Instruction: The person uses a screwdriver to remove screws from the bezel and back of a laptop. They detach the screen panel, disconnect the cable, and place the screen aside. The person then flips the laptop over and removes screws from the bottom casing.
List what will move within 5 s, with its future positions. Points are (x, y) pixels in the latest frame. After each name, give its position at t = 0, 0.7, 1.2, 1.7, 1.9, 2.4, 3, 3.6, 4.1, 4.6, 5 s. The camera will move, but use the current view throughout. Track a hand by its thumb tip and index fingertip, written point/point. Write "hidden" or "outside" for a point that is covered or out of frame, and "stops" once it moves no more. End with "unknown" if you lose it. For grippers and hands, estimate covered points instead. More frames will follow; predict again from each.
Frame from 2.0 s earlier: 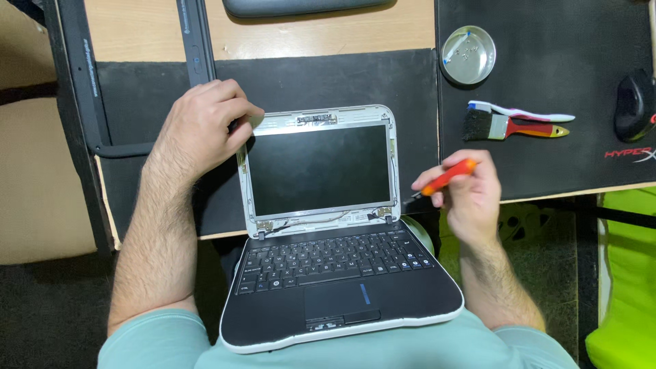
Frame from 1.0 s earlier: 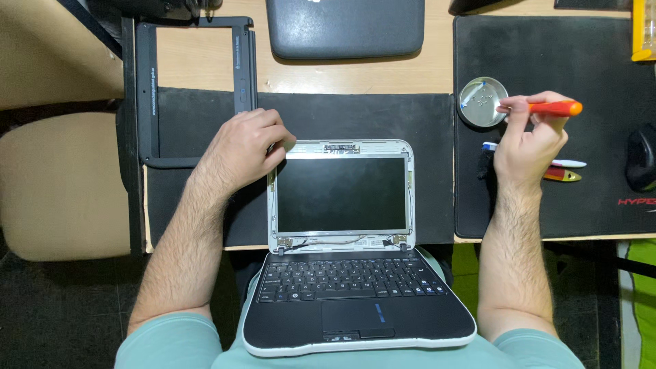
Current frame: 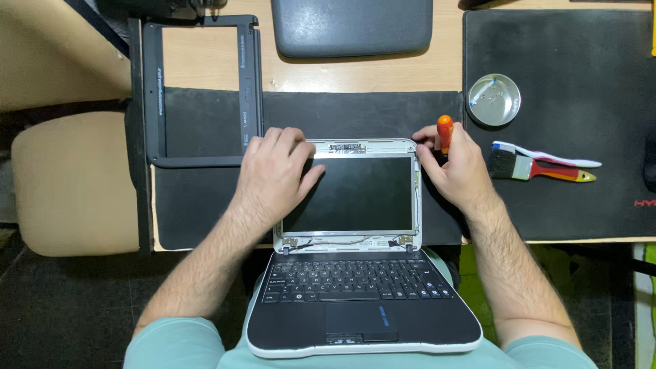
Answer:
white netbook laptop: (354, 251) (355, 252) (354, 253) (358, 239) (360, 225) (360, 214) (360, 215) (360, 213) (358, 207) stops
orange-handled screwdriver: (445, 136) (453, 127) (444, 133) (468, 111) (480, 97) (502, 119) (451, 164) (451, 167) stops
LCD screen panel: (346, 195) (346, 195) (348, 194) (354, 174) (357, 158) (360, 149) (363, 148) (363, 148) (368, 154) (366, 162) (371, 193)
left hand: (319, 166)/(308, 153) (311, 134)/(314, 136) (280, 169)/(287, 143) (266, 141)/(280, 120) (265, 124)/(277, 99) (298, 150)/(285, 114) (331, 147)/(302, 97) (344, 128)/(313, 104) (349, 128)/(319, 119) (266, 166)/(263, 128) (267, 198)/(278, 192)
right hand: (419, 143)/(431, 145) (422, 150)/(435, 143) (423, 156)/(427, 152) (440, 136)/(446, 129) (448, 118)/(454, 114) (451, 130)/(473, 131) (445, 164)/(449, 137) (411, 189)/(432, 166) (416, 186)/(462, 142) (435, 175)/(450, 161) (432, 192)/(440, 187)

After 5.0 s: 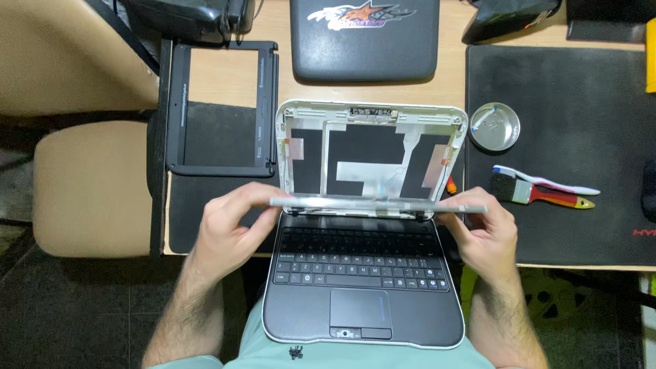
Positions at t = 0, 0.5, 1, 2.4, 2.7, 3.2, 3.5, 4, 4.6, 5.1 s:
orange-handled screwdriver: (452, 187) (452, 187) (452, 187) (452, 187) (452, 187) (451, 179) (502, 193) (428, 212) stops
LCD screen panel: (375, 206) (367, 251) (364, 256) (361, 259) stops
left hand: (279, 205)/(289, 199) (277, 254)/(286, 253) (279, 261)/(285, 261) (296, 244)/(296, 243) (333, 226)/(333, 225) (384, 239)/(380, 217) (385, 229)/(378, 227) (378, 213)/(375, 217) stops
right hand: (433, 209)/(441, 204) (443, 248)/(441, 244) (438, 257)/(435, 251) (438, 247)/(435, 238) (456, 183)/(459, 174) (452, 184)/(454, 185) (498, 198)/(517, 184) (408, 227)/(430, 205) stops

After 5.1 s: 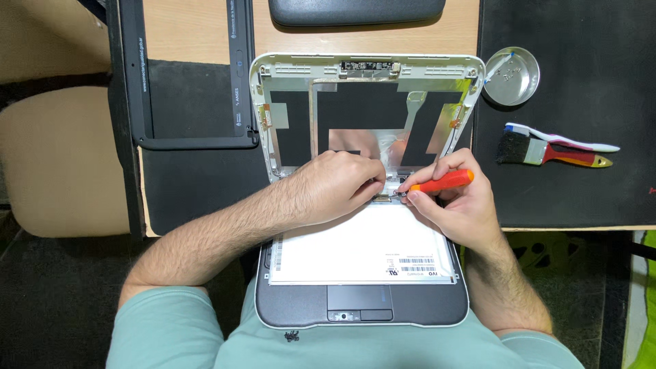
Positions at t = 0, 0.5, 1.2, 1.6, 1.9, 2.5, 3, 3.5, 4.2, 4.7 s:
orange-handled screwdriver: (435, 183) (422, 186) (435, 187) (497, 155) (466, 156) (462, 160) stops
LCD screen panel: (362, 240) (362, 240) (360, 241) (364, 235) (364, 235) (360, 231) (366, 234) (424, 179) outside outside
left hand: (377, 182)/(376, 186) (377, 182)/(375, 186) (378, 181)/(377, 184) (380, 184)/(383, 165) (303, 204)/(314, 202) (272, 225)/(281, 212) (272, 211)/(280, 206) (310, 170)/(318, 176) (230, 140)/(238, 160) (247, 142)/(249, 159)
right hand: (411, 197)/(434, 175) (405, 197)/(421, 179) (414, 197)/(436, 177) (476, 160)/(511, 118) (455, 170)/(480, 125) (445, 222)/(431, 217) (444, 217)/(442, 216) (510, 204)/(500, 206) (655, 152)/outside (620, 120)/(638, 107)

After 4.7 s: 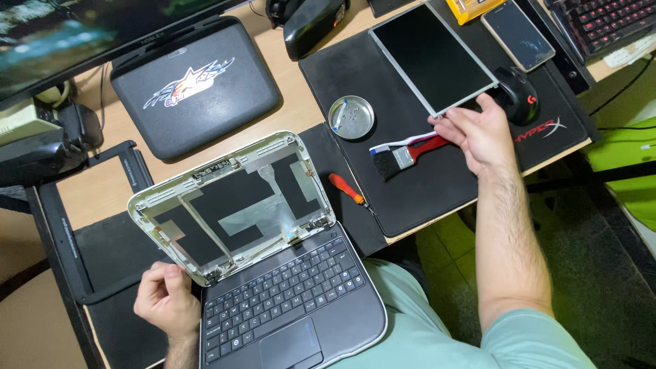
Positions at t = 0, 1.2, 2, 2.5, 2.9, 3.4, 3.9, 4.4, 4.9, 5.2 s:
white netbook laptop: (269, 258) (269, 258) (269, 258) (269, 258) (269, 258) (269, 258) (261, 266) (273, 258) (272, 258) (256, 238)
orange-handled screwdriver: (353, 194) (353, 194) (353, 194) (353, 194) (353, 194) (350, 194) (358, 176) (349, 195) (355, 194) (343, 177)
black computer mouse: (517, 95) (551, 111) (541, 108) stops
left hand: (169, 264)/(180, 276) (174, 264)/(184, 273) (172, 268)/(181, 277) (173, 266)/(184, 276) (175, 265)/(185, 277) (178, 266)/(174, 261) (181, 265)/(184, 257) (183, 269)/(193, 259) (177, 266)/(184, 254) (159, 254)/(169, 242)
right hand: (449, 111)/(457, 96) (491, 105)/(520, 77) (419, 100)/(438, 66) (421, 94)/(440, 63) (413, 99)/(432, 62) (341, 201)/(333, 181) (361, 186)/(351, 171) (339, 203)/(341, 207) (342, 200)/(343, 200) (332, 183)/(336, 183)

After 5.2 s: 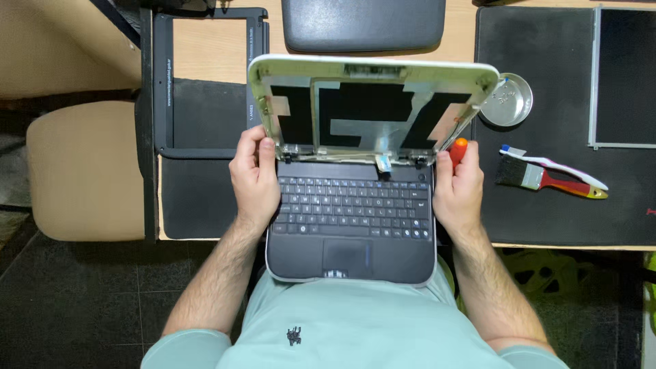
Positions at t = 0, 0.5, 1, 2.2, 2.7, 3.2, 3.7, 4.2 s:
white netbook laptop: (357, 169) (359, 158) (362, 184) (374, 190) (401, 184) (260, 177) (351, 183) (361, 182)
orange-handled screwdriver: (457, 153) (460, 134) (494, 157) (494, 179) (506, 203) (395, 172) (473, 169) (483, 177)
laptop battery: hidden hidden hidden hidden hidden (277, 126) (352, 136) (362, 137)
left hand: (263, 137)/(274, 131) (265, 124)/(275, 112) (220, 154)/(258, 132) (326, 239)/(304, 183) (361, 221)/(349, 166) (169, 174)/(205, 137) (300, 183)/(272, 157) (354, 195)/(338, 153)
right hand: (445, 153)/(448, 155) (449, 134)/(448, 136) (494, 157)/(465, 130) (501, 172)/(486, 182) (515, 211)/(493, 210) (384, 173)/(380, 185) (457, 168)/(451, 176) (459, 175)/(466, 182)

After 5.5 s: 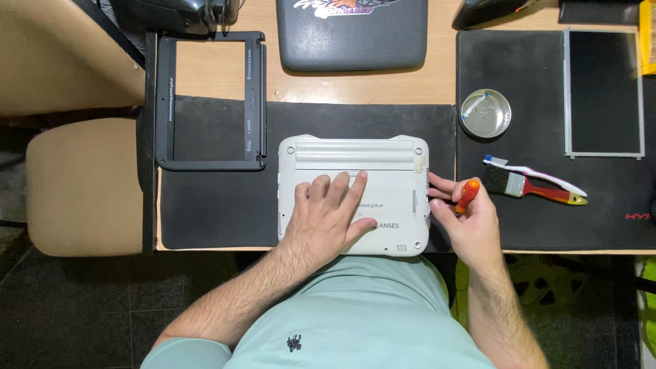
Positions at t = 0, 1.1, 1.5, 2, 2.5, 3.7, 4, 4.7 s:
orange-handled screwdriver: (466, 197) (381, 198) (384, 198) (388, 202) (415, 203) (416, 199) stops
laptop battery: (355, 155) (355, 155) (355, 153) (362, 150) (312, 130) (213, 67) (210, 58) (211, 48)
left hand: (376, 223)/(363, 177) (376, 222)/(364, 177) (374, 219)/(364, 176) (344, 157)/(340, 147) (284, 136)/(277, 125) (259, 122)/(235, 75) (263, 115)/(222, 62) (264, 103)/(223, 52)
right hand: (433, 202)/(453, 204) (373, 201)/(369, 198) (376, 203)/(370, 197) (380, 197)/(371, 197) (401, 196)/(393, 199) (404, 196)/(419, 183) stops

